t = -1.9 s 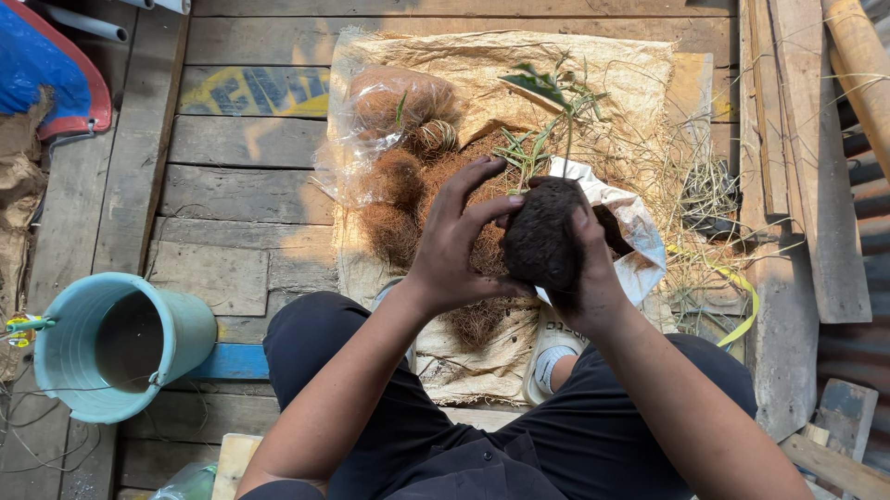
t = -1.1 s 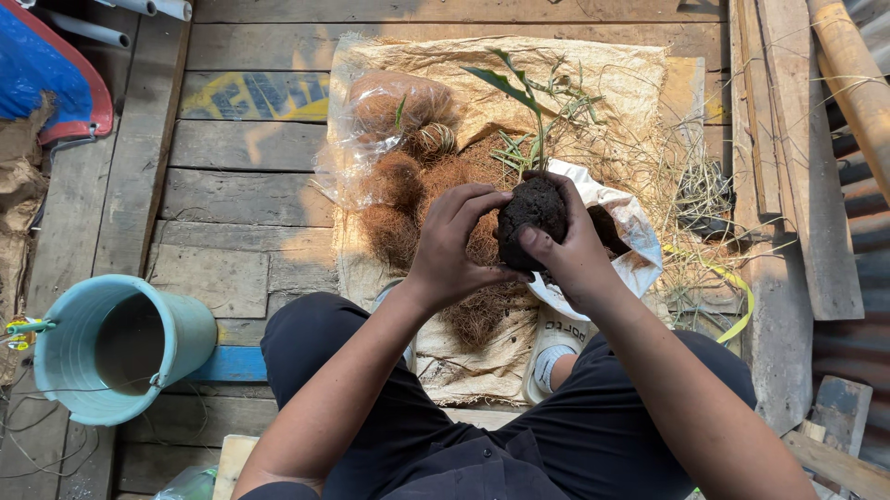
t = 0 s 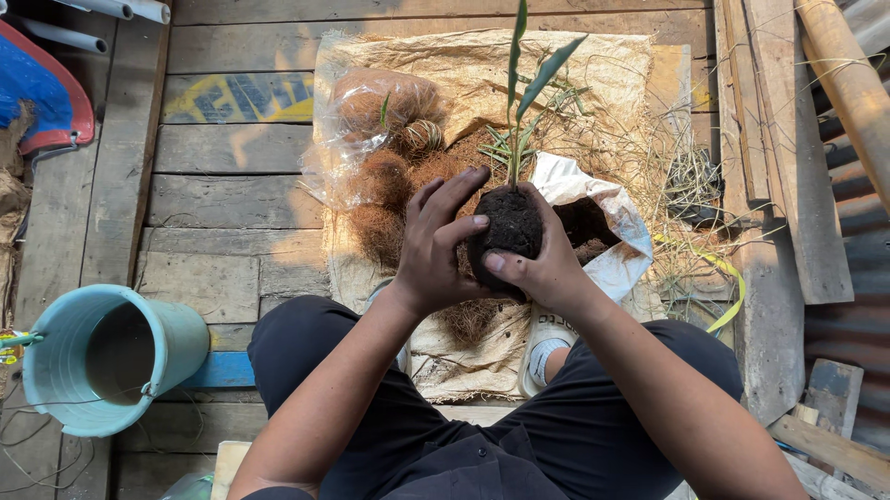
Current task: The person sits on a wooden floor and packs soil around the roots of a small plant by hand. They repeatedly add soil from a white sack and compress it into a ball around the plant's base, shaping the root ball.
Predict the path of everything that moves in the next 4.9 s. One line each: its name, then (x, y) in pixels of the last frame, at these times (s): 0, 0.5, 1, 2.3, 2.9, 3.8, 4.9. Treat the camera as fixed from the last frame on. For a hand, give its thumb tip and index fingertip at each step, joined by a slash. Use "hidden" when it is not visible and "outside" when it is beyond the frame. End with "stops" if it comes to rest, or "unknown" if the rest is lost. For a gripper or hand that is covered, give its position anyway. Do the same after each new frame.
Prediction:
small plant with dark soil root ball: (506, 236) (498, 243) (498, 227) (488, 230) (482, 236) (486, 239) (487, 226)
left hand: (519, 280)/(480, 220) (515, 274)/(496, 220) (516, 261)/(492, 201) (494, 249)/(494, 201) (490, 268)/(471, 204) (485, 273)/(488, 208) (501, 268)/(477, 187)
right hand: (491, 258)/(496, 198) (490, 279)/(491, 199) (482, 248)/(495, 189) (477, 275)/(492, 208) (507, 257)/(489, 222) (490, 280)/(485, 207) (470, 264)/(495, 193)

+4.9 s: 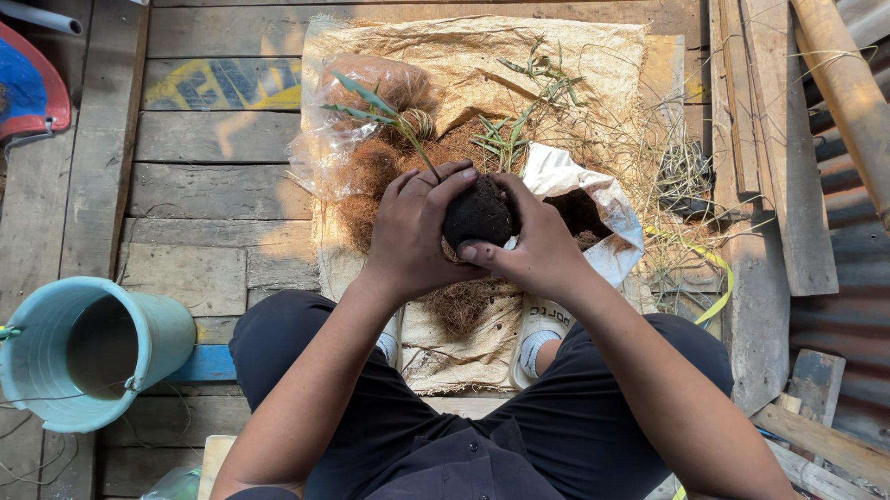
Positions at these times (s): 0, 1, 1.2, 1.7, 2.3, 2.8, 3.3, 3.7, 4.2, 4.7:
small plant with dark soil root ball: (478, 217) (468, 210) (459, 213) (468, 209) (474, 211) (473, 222) (476, 222) (487, 212) (473, 227) (472, 229)
left hand: (493, 259)/(468, 176) (483, 258)/(459, 177) (476, 258)/(455, 181) (491, 244)/(463, 171) (492, 250)/(462, 177) (495, 262)/(468, 189) (495, 270)/(475, 192) (496, 265)/(475, 182) (493, 264)/(472, 195) (500, 280)/(469, 204)
right hand: (462, 255)/(487, 182) (458, 253)/(474, 181) (473, 260)/(472, 183) (464, 251)/(478, 176) (481, 233)/(487, 197) (490, 241)/(478, 186) (499, 230)/(483, 187) (499, 209)/(487, 177) (493, 210)/(470, 188) (503, 215)/(481, 184)

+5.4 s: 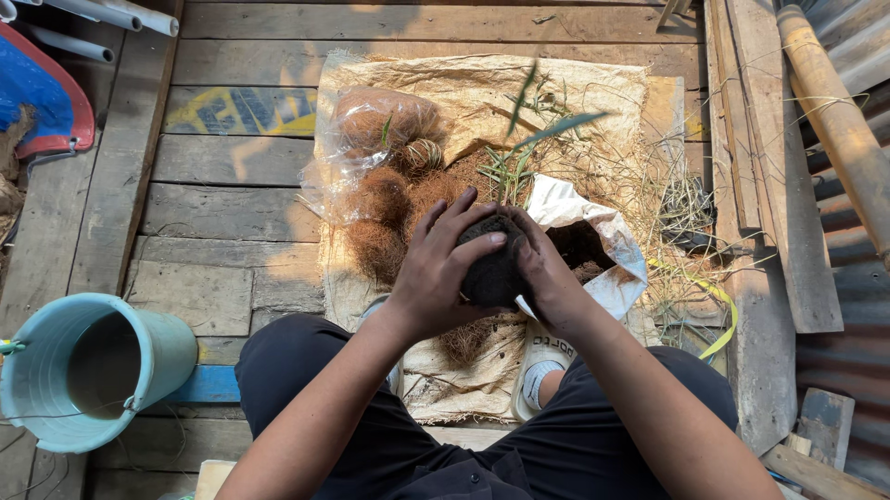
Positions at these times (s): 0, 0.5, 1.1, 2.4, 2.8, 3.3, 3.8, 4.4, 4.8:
small plant with dark soil root ball: (491, 261) (506, 261) (540, 231) (545, 172) (464, 188) (488, 217) (480, 222) (464, 186) (485, 208)
left hand: (512, 308)/(497, 236) (462, 222)/(441, 162) (504, 209)/(514, 154) (508, 208)/(491, 136) (468, 163)/(464, 157) (478, 194)/(486, 178) (410, 191)/(437, 147) (386, 154)/(459, 143) (412, 162)/(482, 165)
right hand: (528, 239)/(496, 212) (541, 224)/(505, 214) (596, 200)/(542, 187) (549, 166)/(561, 133) (534, 188)/(518, 153) (576, 164)/(522, 146) (476, 215)/(474, 194) (529, 192)/(510, 132) (556, 166)/(520, 116)

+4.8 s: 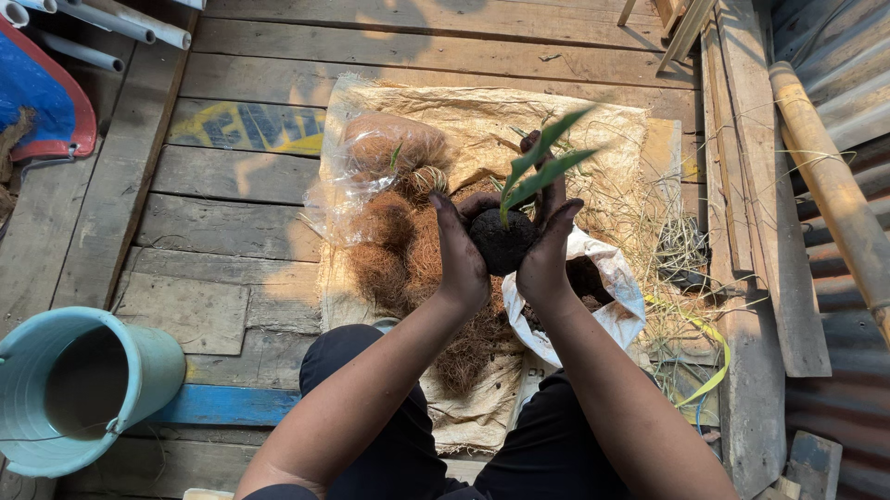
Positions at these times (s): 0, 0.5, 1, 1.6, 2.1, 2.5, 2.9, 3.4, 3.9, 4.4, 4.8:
small plant with dark soil root ball: (502, 240) (492, 237) (512, 233) (537, 255) (472, 218) (447, 210) (447, 210) (477, 215) (486, 296) (465, 313) (458, 310)
left hand: (433, 193)/(499, 198) (412, 196)/(470, 163) (446, 202)/(505, 167) (537, 253)/(556, 224) (434, 192)/(466, 178) (400, 177)/(449, 166) (399, 176)/(446, 169) (435, 167)/(481, 167) (434, 244)/(496, 239) (410, 260)/(474, 255) (399, 261)/(465, 253)
right hand: (577, 205)/(541, 155) (556, 209)/(487, 194) (579, 241)/(543, 169) (614, 271)/(576, 175) (574, 204)/(542, 181) (486, 287)/(490, 207) (474, 282)/(485, 211) (614, 205)/(609, 189) (572, 261)/(608, 251) (594, 247)/(619, 242) (646, 255)/(613, 251)

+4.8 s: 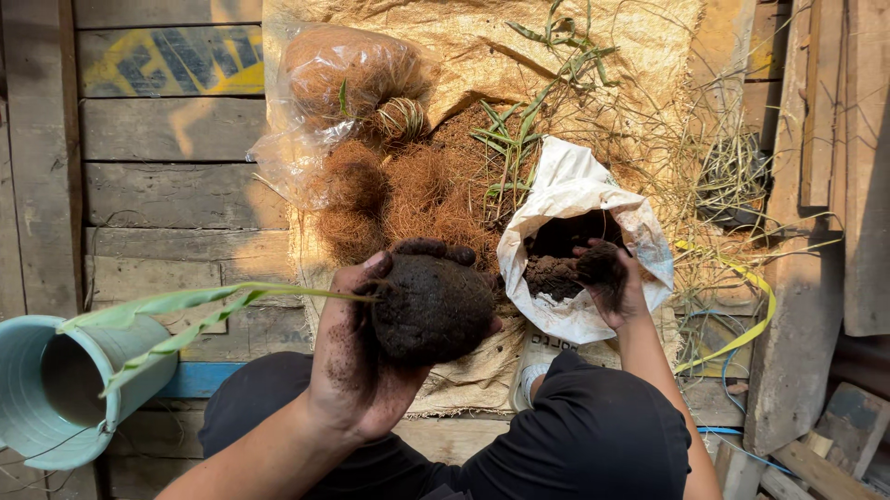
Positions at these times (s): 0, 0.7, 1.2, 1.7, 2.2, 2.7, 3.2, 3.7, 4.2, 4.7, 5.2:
small plant with dark soil root ball: (431, 308) (417, 242) (410, 243) (415, 242) (427, 245) (429, 249) (428, 247) (435, 252) (441, 263) (455, 257) (468, 255)
clump of dark soil: (599, 268) (703, 251) (653, 238) (661, 220) (647, 229) (629, 230) (606, 254) (596, 248) (594, 272) (597, 237) (518, 266)
left hand: (367, 258)/(437, 248) (376, 203)/(413, 197) (356, 200)/(410, 200) (367, 198)/(422, 200) (382, 198)/(433, 202) (384, 203)/(434, 207) (379, 204)/(433, 208) (395, 209)/(442, 214) (413, 211)/(448, 227) (420, 211)/(469, 226) (443, 210)/(476, 227)
right hand: (625, 246)/(592, 242) (772, 204)/(689, 248) (689, 196)/(648, 227) (700, 186)/(660, 218) (670, 201)/(652, 196) (643, 194)/(632, 222) (597, 241)/(603, 242) (582, 259)/(591, 240) (580, 246)/(595, 273) (611, 203)/(587, 228) (509, 253)/(511, 230)

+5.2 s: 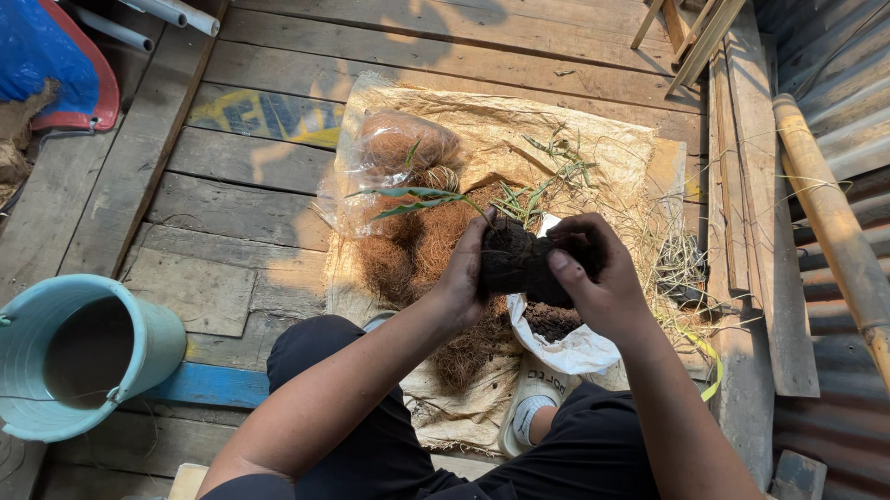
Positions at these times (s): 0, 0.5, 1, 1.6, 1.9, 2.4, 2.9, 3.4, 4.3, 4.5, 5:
small plant with dark soil root ball: (506, 258) (505, 257) (506, 248) (516, 244) (534, 258) (552, 281) (534, 282) (551, 275) (542, 284) (543, 285) (578, 276)
clump of dark soil: (559, 269) (551, 263) (541, 249) hidden hidden hidden hidden hidden hidden hidden hidden
left hand: (486, 213)/(516, 232) (480, 214)/(505, 221) (472, 209)/(500, 220) (519, 239)/(514, 203) (540, 257)/(532, 219) (571, 302)/(566, 240) (494, 239)/(486, 192) (572, 330)/(547, 229) (527, 289)/(522, 272) (524, 288)/(519, 273) (515, 308)/(503, 309)
right hand: (552, 255)/(555, 235) (531, 244)/(538, 230) (528, 233)/(530, 222) (558, 240)/(544, 214) (633, 236)/(588, 197) (633, 268)/(577, 218) (582, 274)/(539, 233) (614, 258)/(559, 228) (592, 257)/(562, 241) (589, 258)/(561, 242) (645, 255)/(608, 236)

